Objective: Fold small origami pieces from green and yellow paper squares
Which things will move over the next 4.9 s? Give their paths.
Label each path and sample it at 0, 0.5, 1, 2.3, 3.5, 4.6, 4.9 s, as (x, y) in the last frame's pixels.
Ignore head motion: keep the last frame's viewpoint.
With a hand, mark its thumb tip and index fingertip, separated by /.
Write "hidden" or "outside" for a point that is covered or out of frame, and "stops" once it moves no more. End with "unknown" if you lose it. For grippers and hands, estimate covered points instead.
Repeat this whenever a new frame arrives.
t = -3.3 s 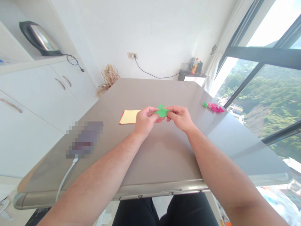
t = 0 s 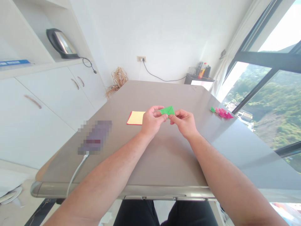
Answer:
left hand: (168, 116)/(163, 109) (169, 115)/(165, 114) (169, 116)/(167, 114) (166, 113)/(164, 116) (167, 114)/(165, 114) (166, 116)/(164, 118) (166, 114)/(163, 117)

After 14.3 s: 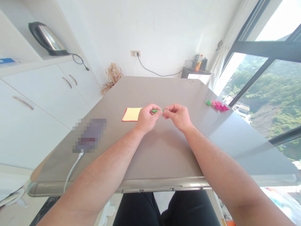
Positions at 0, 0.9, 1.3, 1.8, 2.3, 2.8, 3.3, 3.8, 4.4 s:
green origami paper: (158, 111) (159, 112) (163, 114) (163, 116) (162, 112) (162, 114) (163, 113) (164, 110) (162, 109)
left hand: (162, 111)/(160, 112) (164, 112)/(162, 113) (161, 111)/(161, 114) (163, 116)/(162, 115) (165, 118)/(163, 111) (163, 118)/(162, 111) (163, 116)/(163, 110) (163, 114)/(161, 113) (162, 108)/(159, 105)

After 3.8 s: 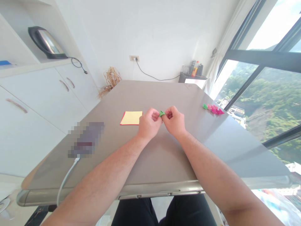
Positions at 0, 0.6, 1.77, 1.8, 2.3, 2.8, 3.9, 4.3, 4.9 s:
left hand: (161, 118)/(159, 117) (160, 112)/(157, 110) (161, 113)/(160, 108) (161, 113)/(160, 108) (160, 112)/(160, 108) (160, 112)/(159, 109) (161, 114)/(158, 111) (160, 114)/(158, 113) (161, 116)/(159, 118)
right hand: (164, 116)/(167, 117) (164, 113)/(165, 112) (159, 115)/(158, 115) (159, 115)/(157, 116) (159, 117)/(158, 117) (160, 115)/(160, 117) (159, 113)/(162, 118) (161, 115)/(162, 116) (161, 117)/(163, 120)

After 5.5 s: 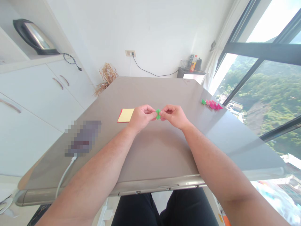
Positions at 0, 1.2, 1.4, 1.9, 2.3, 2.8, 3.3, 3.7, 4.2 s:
left hand: (160, 113)/(155, 114) (158, 111)/(156, 109) (157, 111)/(156, 110) (156, 111)/(156, 112) (155, 111)/(154, 112) (155, 110)/(154, 111) (156, 110)/(156, 111) (156, 109)/(156, 111) (154, 108)/(153, 110)

